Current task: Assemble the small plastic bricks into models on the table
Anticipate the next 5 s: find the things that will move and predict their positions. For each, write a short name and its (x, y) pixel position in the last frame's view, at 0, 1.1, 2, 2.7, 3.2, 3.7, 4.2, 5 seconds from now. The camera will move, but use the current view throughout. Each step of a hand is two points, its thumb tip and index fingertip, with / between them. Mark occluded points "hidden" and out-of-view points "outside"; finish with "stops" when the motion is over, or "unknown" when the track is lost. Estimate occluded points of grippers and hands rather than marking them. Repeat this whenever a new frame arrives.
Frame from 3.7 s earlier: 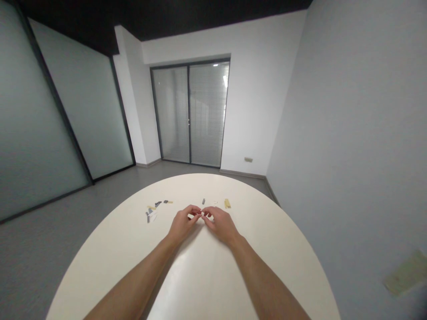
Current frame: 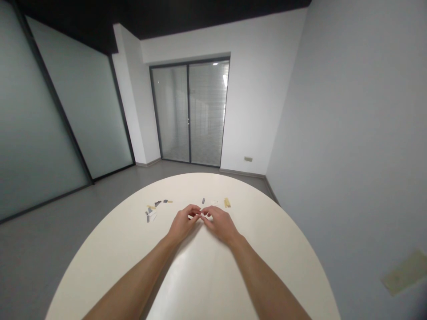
small white brick assembly: (201, 213) (202, 212) (201, 213) (201, 213) (202, 212) (202, 213) (202, 214) (215, 208)
right hand: (203, 217)/(202, 214) (202, 215)/(201, 213) (203, 215)/(203, 214) (203, 215)/(202, 215) (203, 215)/(202, 213) (203, 216)/(202, 213) (203, 216)/(202, 215) (219, 211)/(217, 212)

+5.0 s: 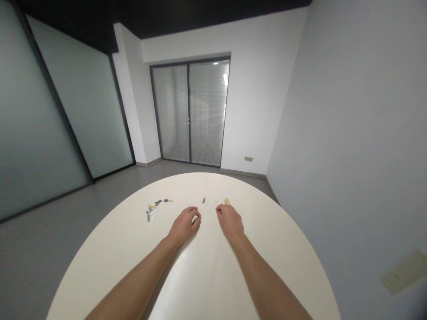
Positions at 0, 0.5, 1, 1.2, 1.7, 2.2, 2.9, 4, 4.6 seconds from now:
left hand: (199, 219)/(201, 219) (199, 219)/(201, 219) (199, 219)/(202, 218) (199, 219)/(201, 219) (199, 219)/(201, 219) (199, 219)/(201, 218) (199, 219)/(201, 218) (189, 214)/(188, 211) (181, 210)/(176, 201)
right hand: (220, 210)/(217, 211) (218, 210)/(216, 211) (215, 212)/(213, 212) (216, 212)/(213, 211) (216, 213)/(214, 211) (216, 212)/(213, 211) (214, 213)/(209, 210) (214, 213)/(210, 214) (214, 213)/(211, 215)

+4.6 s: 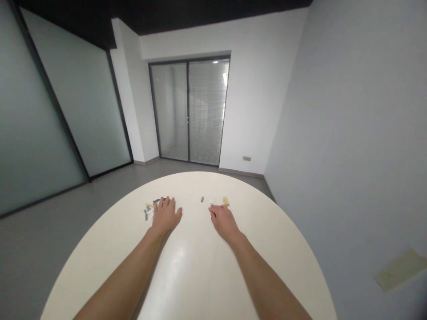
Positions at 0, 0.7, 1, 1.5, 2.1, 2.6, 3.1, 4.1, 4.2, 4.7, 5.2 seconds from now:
small tan brick: (169, 199) (192, 210) (194, 212) (199, 214) (202, 210) stops
left hand: (179, 209)/(174, 200) (187, 212)/(192, 210) (190, 214)/(194, 212) (198, 217)/(200, 212) (200, 211)/(203, 212) stops
right hand: (213, 213)/(209, 215) (211, 214)/(207, 214) (206, 217)/(202, 215) (202, 218)/(201, 217) (202, 211)/(202, 211) stops

